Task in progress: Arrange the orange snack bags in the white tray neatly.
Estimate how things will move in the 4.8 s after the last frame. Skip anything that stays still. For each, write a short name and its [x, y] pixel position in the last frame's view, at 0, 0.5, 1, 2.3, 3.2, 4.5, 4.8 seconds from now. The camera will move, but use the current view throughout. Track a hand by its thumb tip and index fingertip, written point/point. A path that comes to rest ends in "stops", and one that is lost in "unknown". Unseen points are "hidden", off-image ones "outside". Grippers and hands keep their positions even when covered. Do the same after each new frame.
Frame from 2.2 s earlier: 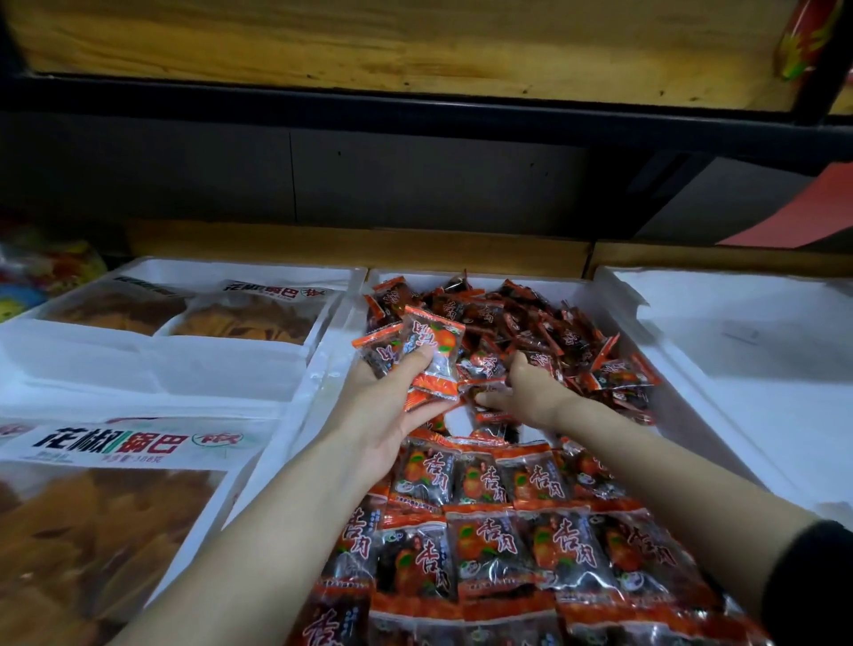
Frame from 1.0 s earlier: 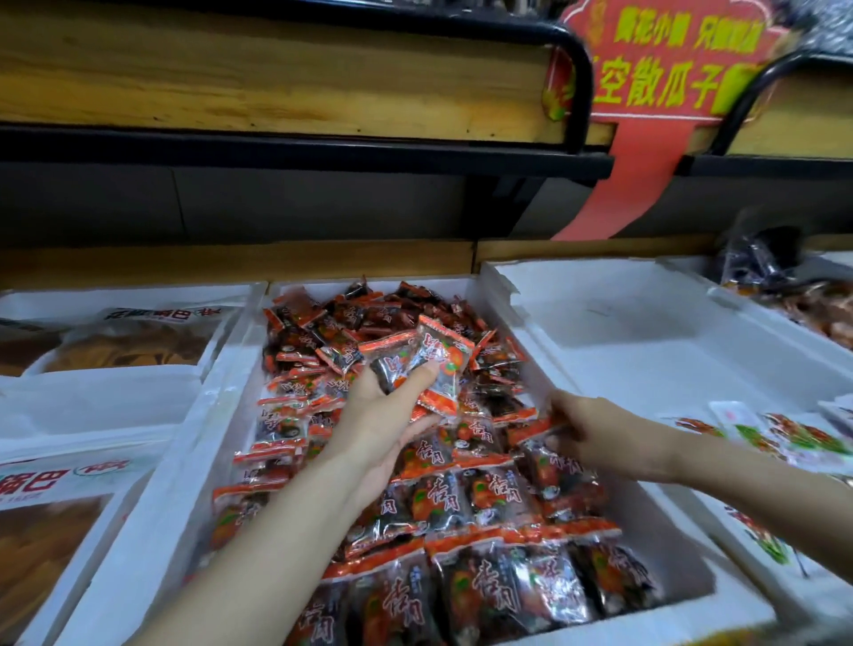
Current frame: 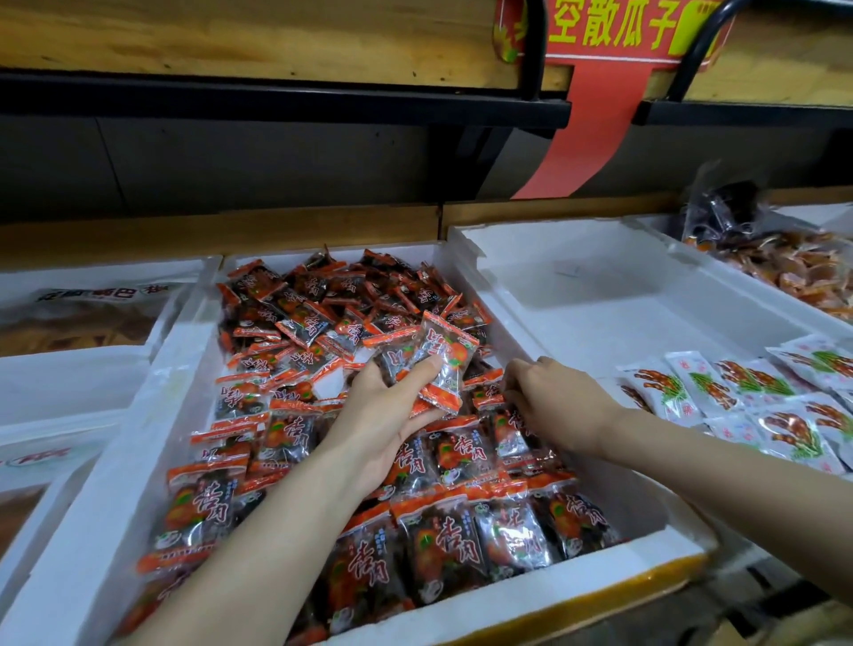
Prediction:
orange snack bag: [443, 360] [471, 379] [516, 415] [532, 435] [540, 455] [520, 433] [518, 438]
orange snack bag: [397, 357] [429, 373] [449, 390] [482, 401] hidden hidden [461, 457]
left hand: [441, 352]/[413, 341] [475, 376]/[465, 358] [497, 411]/[483, 378] [488, 403]/[497, 380] [520, 424]/[514, 412] [503, 438]/[504, 428] [399, 345]/[389, 321]
right hand: [510, 384]/[509, 383] [494, 338]/[488, 355] [508, 416]/[510, 396] [511, 427]/[517, 403] [510, 441]/[514, 420] [496, 367]/[499, 371] [438, 329]/[446, 282]

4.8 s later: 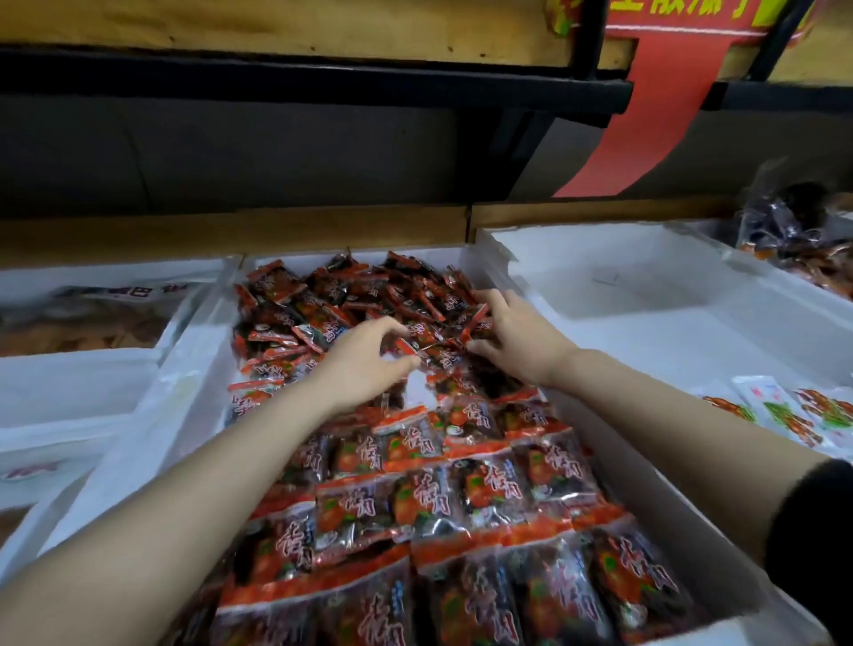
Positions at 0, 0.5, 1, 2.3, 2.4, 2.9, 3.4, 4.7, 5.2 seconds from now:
orange snack bag: hidden [413, 346] [411, 346] [368, 386] [373, 381] [322, 366] [305, 355] [258, 311] [285, 298]
orange snack bag: hidden [460, 317] [442, 291] [404, 313] [355, 342] [321, 343] [301, 338] [284, 338] [305, 336]
orange snack bag: hidden hidden hidden hidden hidden hidden [390, 380] [342, 330] [362, 306]
orange snack bag: hidden hidden hidden hidden hidden hidden hidden [309, 361] [331, 363]
left hand: [421, 356]/[412, 329] [436, 341]/[402, 337] [428, 323]/[417, 327] [358, 346]/[380, 360] [337, 330]/[384, 342] [343, 309]/[328, 324] [319, 304]/[313, 313] [320, 278]/[296, 295] [340, 262]/[301, 271]
right hand: [465, 340]/[474, 288] [462, 317]/[458, 296] [454, 285]/[441, 260] [417, 302]/[408, 293] [373, 356]/[368, 354] [385, 311]/[379, 293] [380, 411]/[388, 367] [374, 293]/[367, 284] [380, 282]/[358, 307]

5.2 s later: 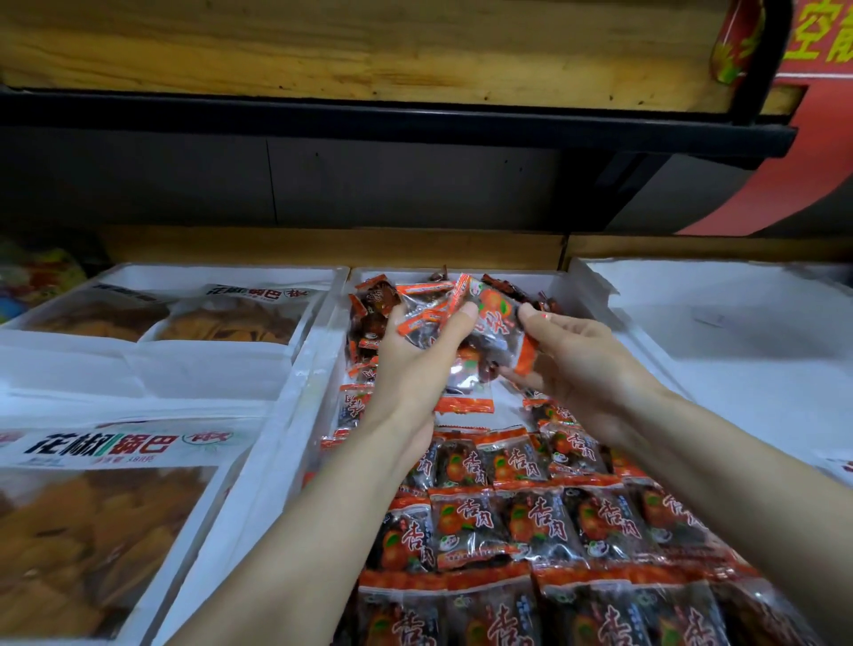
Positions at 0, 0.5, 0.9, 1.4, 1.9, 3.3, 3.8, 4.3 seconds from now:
orange snack bag: [426, 313] [400, 319] [279, 321] [221, 326] [261, 355] [221, 386] [255, 393] [339, 391]
orange snack bag: [440, 349] [412, 355] [280, 368] [206, 377] [252, 404] [252, 470] [299, 473] [398, 478]
orange snack bag: [490, 326] [527, 314] [404, 417] [350, 437] hidden [326, 532] stops
orange snack bag: [464, 377] [442, 389] [316, 404] [259, 409] [299, 428] [404, 507] [399, 527] [399, 527]
left hand: [498, 286]/[430, 289] [469, 313]/[415, 307] [343, 334]/[311, 314] [290, 336]/[259, 314] [303, 340]/[307, 339] [287, 364]/[253, 341] [292, 378]/[278, 360] [376, 374]/[366, 362]
right hand: [513, 306]/[491, 328] [533, 310]/[517, 318] [408, 392]/[419, 408] [342, 415]/[352, 419] [320, 360]/[314, 368] [378, 453]/[388, 478] [379, 422]/[374, 423] [384, 425]/[388, 442]

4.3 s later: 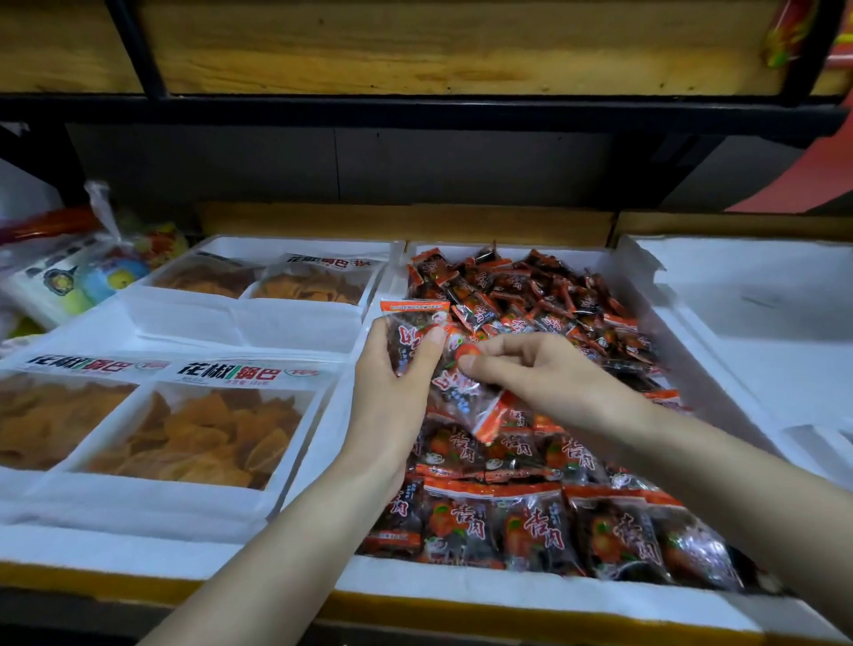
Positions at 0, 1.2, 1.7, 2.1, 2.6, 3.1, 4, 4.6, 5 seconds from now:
orange snack bag: [414, 333] [388, 344] [454, 354] [535, 346] [522, 362] [526, 388] [508, 404] stops
left hand: [444, 321]/[434, 313] [416, 331]/[410, 322] [466, 377]/[462, 331] [506, 350]/[502, 317] [500, 332]/[503, 329] [483, 384]/[482, 350] [486, 348]/[479, 316] [483, 310]/[464, 293] [476, 302]/[469, 294]
right hand: [450, 359]/[452, 373] [454, 366]/[456, 360] [461, 335]/[447, 332] [536, 330]/[539, 330] [508, 394]/[518, 359] [520, 367]/[530, 360] [516, 340]/[517, 317] [513, 338]/[499, 302] [516, 309]/[519, 290]

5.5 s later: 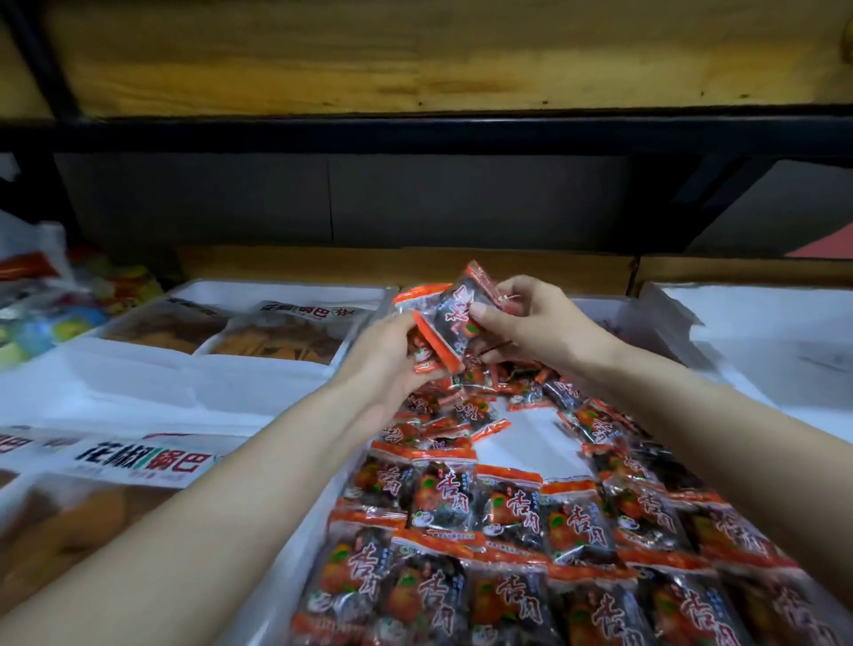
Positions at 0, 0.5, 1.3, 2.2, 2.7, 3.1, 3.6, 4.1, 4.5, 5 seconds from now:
orange snack bag: [424, 330] [352, 357] [353, 379] [360, 378] [359, 375] [365, 379] [360, 382] [348, 366] [350, 366] [360, 375]
orange snack bag: [460, 317] [385, 354] [381, 383] [378, 384] [379, 381] [383, 383] [377, 387] [365, 371] [366, 372] [378, 379]
orange snack bag: hidden hidden [489, 380] [403, 372] [401, 378] [402, 384] [392, 391] [381, 377] [383, 379] [396, 387]
orange snack bag: hidden hidden hidden [473, 419] [492, 424] [447, 361] [408, 381] [404, 366] [405, 369] [415, 379]
orange snack bag: hidden hidden hidden hidden hidden hidden hidden [438, 426] [461, 423] [568, 454]
left hand: [420, 307]/[442, 311] [410, 366]/[398, 351] [405, 381]/[393, 379] [417, 373]/[399, 363] [416, 371]/[397, 367] [417, 365]/[399, 378] [431, 370]/[396, 361] [415, 359]/[376, 347] [418, 362]/[384, 351] [429, 370]/[395, 354]
right hand: [467, 303]/[476, 299] [434, 345]/[435, 343] [479, 345]/[488, 355] [470, 402]/[493, 408] [485, 419]/[513, 428] [447, 349]/[443, 371] [420, 356]/[439, 397] [445, 427]/[451, 428] [467, 395]/[470, 401] [568, 406]/[571, 416]

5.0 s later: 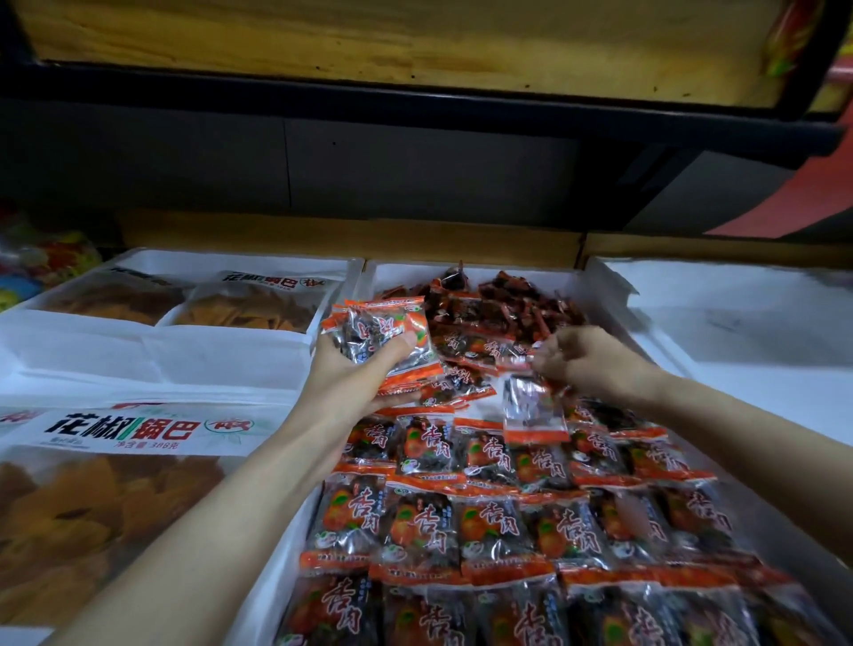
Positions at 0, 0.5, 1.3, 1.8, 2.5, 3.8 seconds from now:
orange snack bag: [349, 338] [363, 346] [443, 402] [447, 529] [408, 487] [507, 395]
orange snack bag: [367, 342] [380, 350] [463, 412] [473, 543] [428, 502] [525, 406]
orange snack bag: [384, 349] [397, 357] [481, 423] [492, 557] [449, 507] [540, 409]
orange snack bag: [401, 341] [414, 352] [506, 409] [540, 520] [686, 401] [601, 386]
orange snack bag: [533, 404] [540, 444] hidden hidden hidden hidden
left hand: [417, 332]/[379, 320] [433, 342]/[388, 330] [542, 428]/[506, 390] [571, 564]/[506, 467] [525, 505]/[469, 444] [590, 381]/[526, 373]
right hand: [533, 363]/[536, 371] [534, 404]/[541, 412] [507, 440]/[508, 394] [557, 577]/[508, 576] [699, 376]/[713, 413] [607, 327]/[575, 336]

